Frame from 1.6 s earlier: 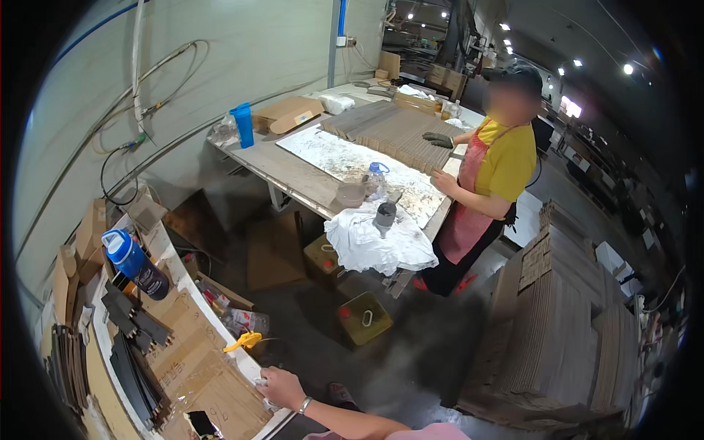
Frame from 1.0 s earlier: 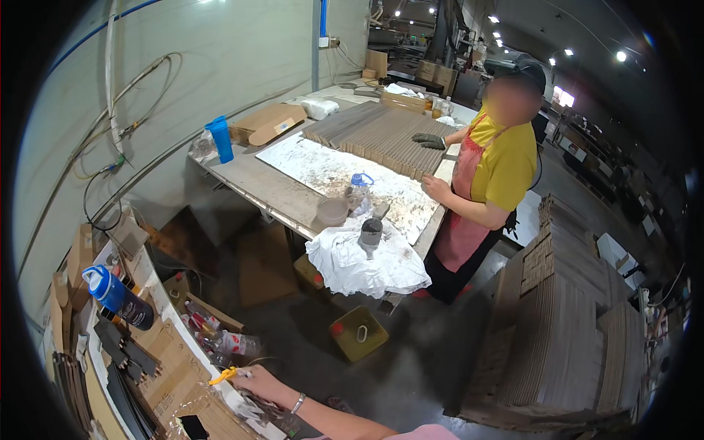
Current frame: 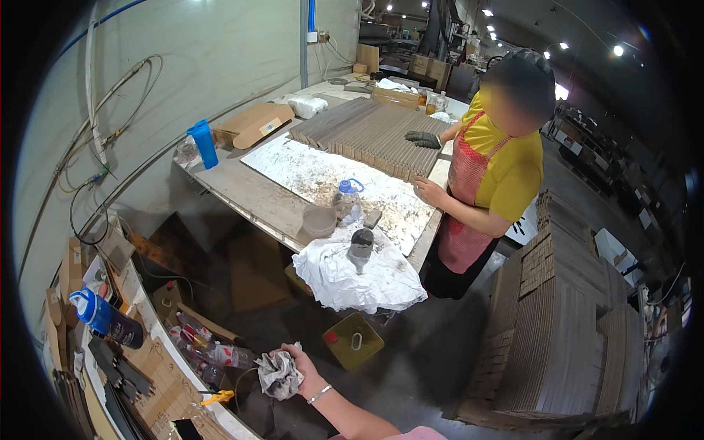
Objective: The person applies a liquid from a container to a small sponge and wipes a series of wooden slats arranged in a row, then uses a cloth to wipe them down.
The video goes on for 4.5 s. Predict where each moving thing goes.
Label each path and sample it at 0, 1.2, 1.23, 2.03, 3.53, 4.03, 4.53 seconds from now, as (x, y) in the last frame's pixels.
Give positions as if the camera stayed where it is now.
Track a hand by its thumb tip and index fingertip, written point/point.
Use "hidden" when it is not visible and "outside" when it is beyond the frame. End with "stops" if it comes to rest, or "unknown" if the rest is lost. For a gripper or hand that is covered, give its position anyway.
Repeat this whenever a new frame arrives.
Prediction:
crumpled stained white cloth: (278, 374) (262, 390) (264, 390) (220, 438) hidden hidden hidden
small yellow and black sponge: (186, 430) (199, 438) (204, 437) outside (150, 417) (151, 406) hidden
left hand: (168, 433)/(176, 429) outside/(185, 438) outside/(190, 439) outside (138, 427)/(150, 424) (140, 418)/(152, 418) (160, 372)/(172, 373)
right hand: (281, 345)/(273, 354) (255, 364)/(249, 372) (258, 364)/(252, 371) (221, 412)/(217, 410) outside outside outside

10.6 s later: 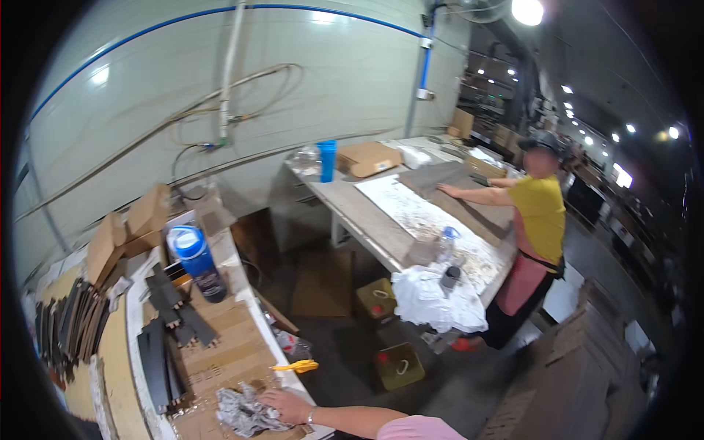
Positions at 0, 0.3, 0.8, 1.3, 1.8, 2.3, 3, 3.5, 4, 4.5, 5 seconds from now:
crumpled stained white cloth: (248, 411) (252, 396) (252, 381) (256, 374) (253, 377) (255, 394) (256, 396) outside outside (88, 416) (96, 425)
left hand: outside (210, 431)/(227, 432) (253, 389)/(274, 393) (253, 385)/(271, 380) (253, 386)/(268, 380) (254, 392)/(267, 388) unknown
right hand: (278, 413)/(259, 399) (272, 410)/(259, 394) (259, 418)/(244, 397) (253, 417)/(241, 396) (253, 419)/(241, 399) (277, 407)/(264, 392) (288, 410)/(278, 397) outside outside unknown

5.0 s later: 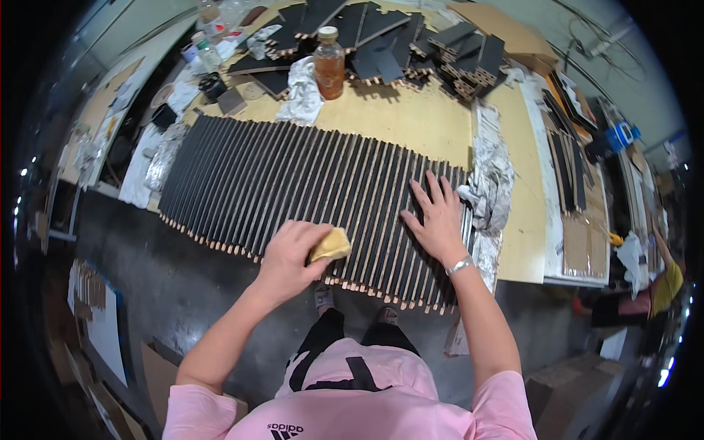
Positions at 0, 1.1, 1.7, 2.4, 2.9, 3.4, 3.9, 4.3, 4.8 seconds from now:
small yellow and black sponge: (331, 245) (378, 181) (394, 118) (421, 221) (436, 226) (353, 163) (369, 144) (353, 148) (329, 143)
left hand: (322, 262)/(327, 232) (358, 192)/(372, 171) (386, 133)/(395, 115) (394, 241)/(411, 218) (407, 247)/(422, 222) (346, 189)/(346, 164) (358, 162)/(359, 139) (332, 151)/(337, 130) (316, 147)/(321, 126)
right hand: (403, 217)/(412, 184) (468, 199)/(477, 178) (466, 202)/(475, 179) (470, 205)/(477, 184) (471, 202)/(478, 182) (471, 202)/(479, 181) (475, 206)/(482, 184) (465, 198)/(473, 179) (462, 198)/(473, 177)

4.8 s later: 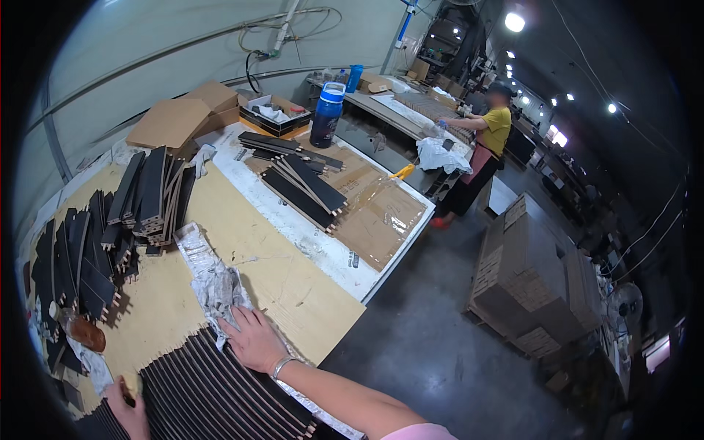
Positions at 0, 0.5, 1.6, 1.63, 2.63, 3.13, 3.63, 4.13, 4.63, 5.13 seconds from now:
crumpled stained white cloth: (221, 295) (221, 295) (221, 295) (221, 295) (221, 295) (217, 408) hidden hidden (238, 354) (202, 317)
small yellow and black sponge: (131, 387) (114, 398) (108, 389) (110, 394) hidden hidden hidden hidden hidden hidden
left hand: (131, 395)/(116, 377) (122, 404)/(108, 389) (110, 408)/(99, 405) (115, 408)/(104, 404) unknown
right hand: (231, 340)/(220, 315) (228, 341)/(217, 318) (262, 321)/(246, 303) (263, 320)/(247, 302) (281, 294)/(275, 276) (321, 389)/(325, 366) outside/(119, 434) (210, 422)/(198, 407) (270, 361)/(254, 343) (263, 364)/(246, 341)

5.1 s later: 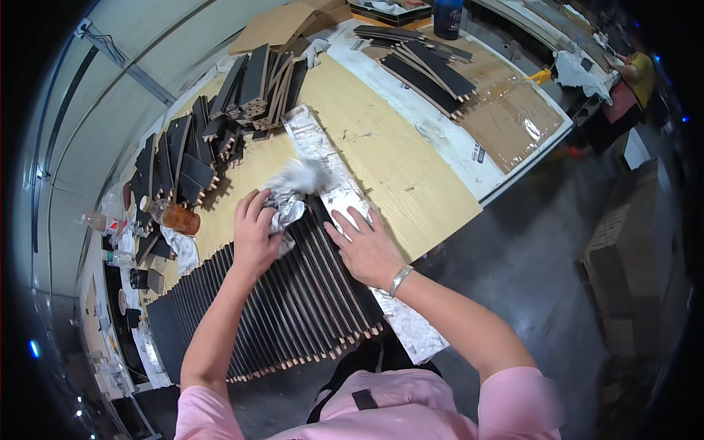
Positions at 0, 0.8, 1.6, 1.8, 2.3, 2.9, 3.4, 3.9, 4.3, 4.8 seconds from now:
crumpled stained white cloth: (289, 195) (316, 290) (338, 298) (254, 192) (269, 231) (284, 199) (286, 284) (222, 249) (202, 258) (210, 293)
left hand: (277, 235)/(274, 208) (307, 320)/(336, 297) (321, 300)/(341, 292) (249, 202)/(257, 182) (262, 246)/(274, 223) (282, 200)/(291, 189) (274, 298)/(290, 290) (217, 267)/(214, 247) (204, 283)/(201, 262) (215, 328)/(219, 329)
right hand: (340, 253)/(329, 225) (344, 252)/(332, 225) (353, 245)/(364, 211) (339, 245)/(349, 211) (356, 247)/(365, 212) (352, 283)/(365, 242) (321, 351)/(332, 305) (321, 354)/(325, 308) (323, 350)/(329, 306) (259, 361)/(275, 337)

